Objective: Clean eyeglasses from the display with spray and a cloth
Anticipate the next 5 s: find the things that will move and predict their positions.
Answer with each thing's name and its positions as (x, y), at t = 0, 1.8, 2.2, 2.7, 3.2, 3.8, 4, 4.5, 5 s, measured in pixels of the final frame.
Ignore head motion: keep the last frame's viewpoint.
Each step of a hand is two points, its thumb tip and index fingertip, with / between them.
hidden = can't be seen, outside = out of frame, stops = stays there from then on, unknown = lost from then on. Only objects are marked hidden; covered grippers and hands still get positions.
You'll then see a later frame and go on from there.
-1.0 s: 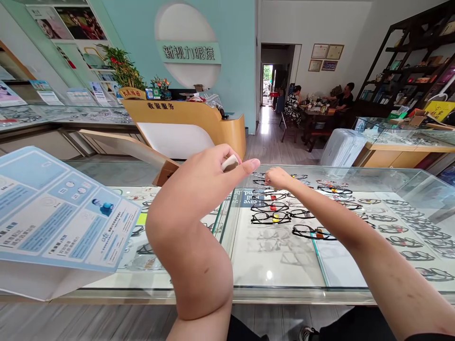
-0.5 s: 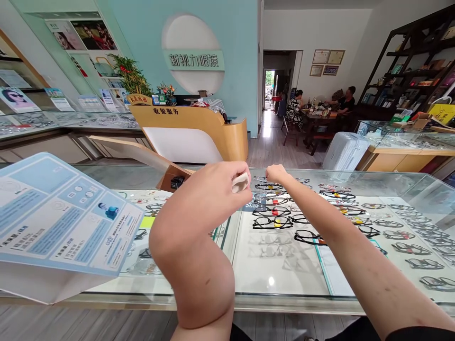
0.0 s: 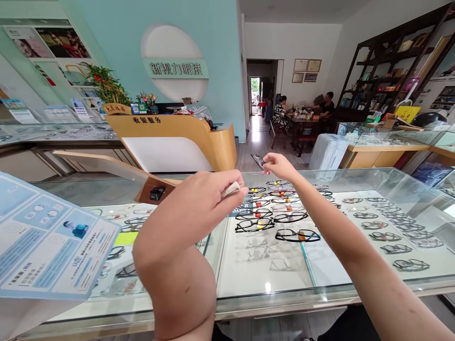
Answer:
dark-framed eyeglasses: (259, 162) (386, 144) (421, 143) (368, 148) (383, 152) (365, 158) (351, 152) (369, 158) (365, 160)
beige cleaning cloth: (231, 189) hidden (274, 167) (281, 156) (286, 163) (275, 173) (264, 166) (286, 162) (288, 164)
left hand: (246, 189)/(231, 205) outside/(368, 340) (290, 174)/(276, 181) (298, 160)/(280, 160) (301, 165)/(281, 168) (271, 144)/(262, 148) (256, 133)/(251, 145) (288, 156)/(284, 138) (290, 159)/(283, 135)
right hand: (264, 167)/(262, 166) (309, 159)/(305, 156) (314, 160)/(303, 160) (300, 161)/(296, 160) (305, 162)/(298, 167) (310, 167)/(305, 173) (318, 158)/(309, 161) (310, 165)/(303, 171) (308, 168)/(300, 173)

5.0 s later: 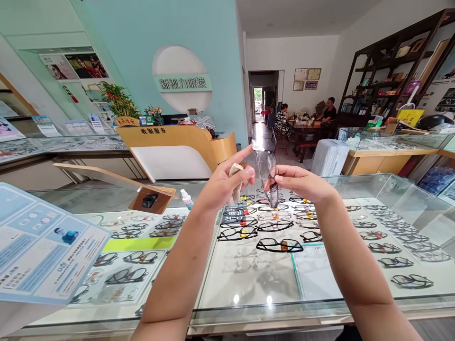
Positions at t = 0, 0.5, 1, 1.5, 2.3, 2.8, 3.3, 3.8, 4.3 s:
dark-framed eyeglasses: (270, 177) (280, 165) (291, 150) (302, 146) (302, 148) (292, 149) (263, 171) (263, 169) (275, 158)
beige cleaning cloth: (235, 177) (259, 191) (260, 183) (239, 179) (185, 222) (159, 242) stops
small white spray bottle: (186, 199) (186, 199) (186, 199) (186, 199) (207, 175) (217, 163) (239, 173) (235, 171) (232, 164)
left hand: (256, 170)/(256, 145) (272, 191)/(276, 183) (278, 180)/(275, 182) (259, 169)/(258, 165) unknown
right hand: (273, 178)/(270, 183) (284, 164)/(278, 167) (293, 149)/(287, 154) (307, 142)/(294, 149) (308, 146)/(297, 151) (296, 147)/(290, 154) (259, 169)/(265, 178) (259, 166)/(264, 174) (275, 153)/(273, 163)

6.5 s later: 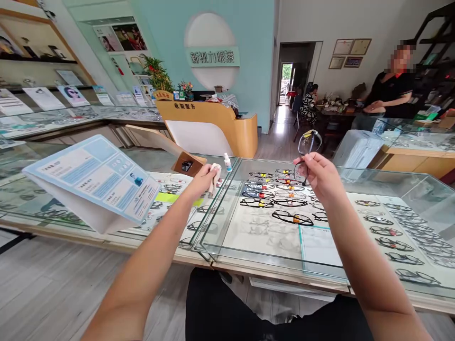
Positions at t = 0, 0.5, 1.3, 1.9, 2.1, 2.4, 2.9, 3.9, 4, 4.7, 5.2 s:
dark-framed eyeglasses: (305, 156) (299, 172) (287, 175) (286, 177) (285, 178) (285, 179) (286, 177) (282, 179) (283, 180) (274, 192) (276, 190)
beige cleaning cloth: (214, 177) (273, 185) (276, 188) (279, 190) (279, 191) (279, 191) (279, 189) (274, 191) (276, 191) (266, 177) (269, 182)
left hand: (222, 168)/(217, 173) (275, 175)/(277, 181) (281, 183)/(276, 186) (286, 191)/(283, 194) (287, 195)/(285, 197) (287, 197)/(284, 196) (290, 197)/(289, 191) (279, 181)/(278, 195) (277, 179)/(279, 191) (269, 173)/(270, 183) (279, 192)/(275, 183)
right hand: (304, 154)/(305, 163) (300, 169)/(300, 177) (285, 176)/(288, 184) (283, 177)/(284, 186) (283, 178)/(283, 187) (284, 178)/(283, 187) (286, 177)/(283, 186) (281, 180)/(282, 187) (283, 178)/(283, 185) (270, 189)/(274, 196) (275, 187)/(276, 197)

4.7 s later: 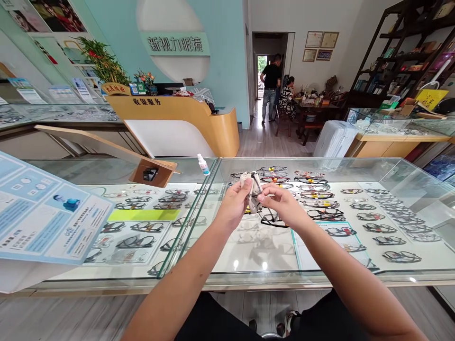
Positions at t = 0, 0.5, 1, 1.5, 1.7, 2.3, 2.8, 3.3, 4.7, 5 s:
dark-framed eyeglasses: (261, 198) (264, 196) (257, 202) (262, 200) (261, 200) (257, 183) (292, 136) (288, 142) (273, 102) (273, 105)
beige cleaning cloth: (248, 188) (253, 192) (244, 191) (251, 193) (249, 192) (227, 170) (224, 134) (246, 146) (215, 131) (217, 133)
left hand: (253, 177)/(256, 188) (267, 199)/(262, 187) (250, 179)/(253, 194) (265, 201)/(259, 188) (262, 192)/(253, 192) (232, 161)/(235, 164) (273, 138)/(238, 85) (285, 151)/(266, 106) (253, 114)/(228, 96) (254, 117)/(229, 97)
right hand: (256, 196)/(261, 203) (262, 194)/(264, 204) (256, 205)/(258, 210) (264, 200)/(262, 206) (260, 203)/(259, 209) (272, 185)/(272, 194) (298, 119)/(296, 141) (291, 131)/(290, 153) (304, 118)/(310, 94) (303, 119)/(310, 97)

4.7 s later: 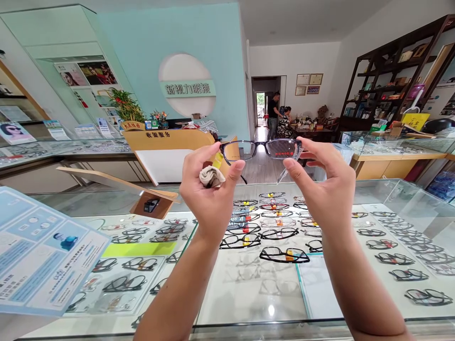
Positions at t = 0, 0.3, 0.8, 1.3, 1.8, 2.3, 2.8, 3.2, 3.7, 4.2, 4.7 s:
dark-framed eyeglasses: (260, 150) (261, 150) (260, 151) (257, 152) (258, 151) (260, 153) (261, 151) (262, 150) (251, 152) (251, 154) (254, 157)
beige cleaning cloth: (211, 176) (214, 177) (213, 178) (212, 180) (211, 177) (215, 182) (213, 178) (214, 174) (214, 173) (216, 179) (220, 181)
left hand: (244, 160)/(223, 147) (245, 161)/(225, 147) (243, 161)/(223, 147) (244, 163)/(221, 147) (243, 162)/(221, 146) (249, 167)/(224, 146) (246, 164)/(224, 145) (245, 163)/(226, 144) (245, 163)/(217, 140) (247, 167)/(209, 143) (252, 173)/(214, 147)
right hand: (288, 161)/(292, 141) (288, 161)/(292, 142) (287, 161)/(292, 144) (284, 163)/(290, 148) (286, 163)/(293, 149) (286, 165)/(292, 150) (287, 164)/(296, 147) (286, 164)/(296, 143) (276, 169)/(285, 142) (291, 158)/(286, 145) (294, 155)/(290, 149)

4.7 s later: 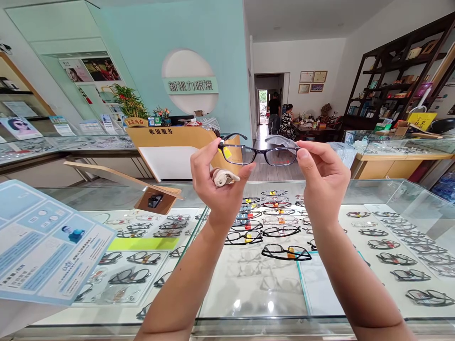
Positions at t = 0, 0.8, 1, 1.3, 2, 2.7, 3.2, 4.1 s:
dark-framed eyeglasses: (259, 153) (261, 155) (262, 154) (261, 155) (260, 154) (257, 153) (272, 153) (276, 150)
beige cleaning cloth: (225, 177) (225, 177) (225, 176) (224, 174) (220, 173) (214, 176) (235, 178) (236, 170)
left hand: (257, 169)/(219, 143) (255, 168)/(224, 139) (257, 170)/(225, 139) (256, 169)/(227, 138) (252, 168)/(221, 150) (256, 164)/(222, 137) (249, 153)/(248, 149) (258, 170)/(252, 169)
right hand: (300, 152)/(296, 146) (304, 151)/(299, 147) (304, 151)/(297, 147) (303, 150)/(298, 147) (301, 150)/(295, 148) (295, 151)/(292, 151) (285, 164)/(279, 153) (276, 167)/(273, 166)

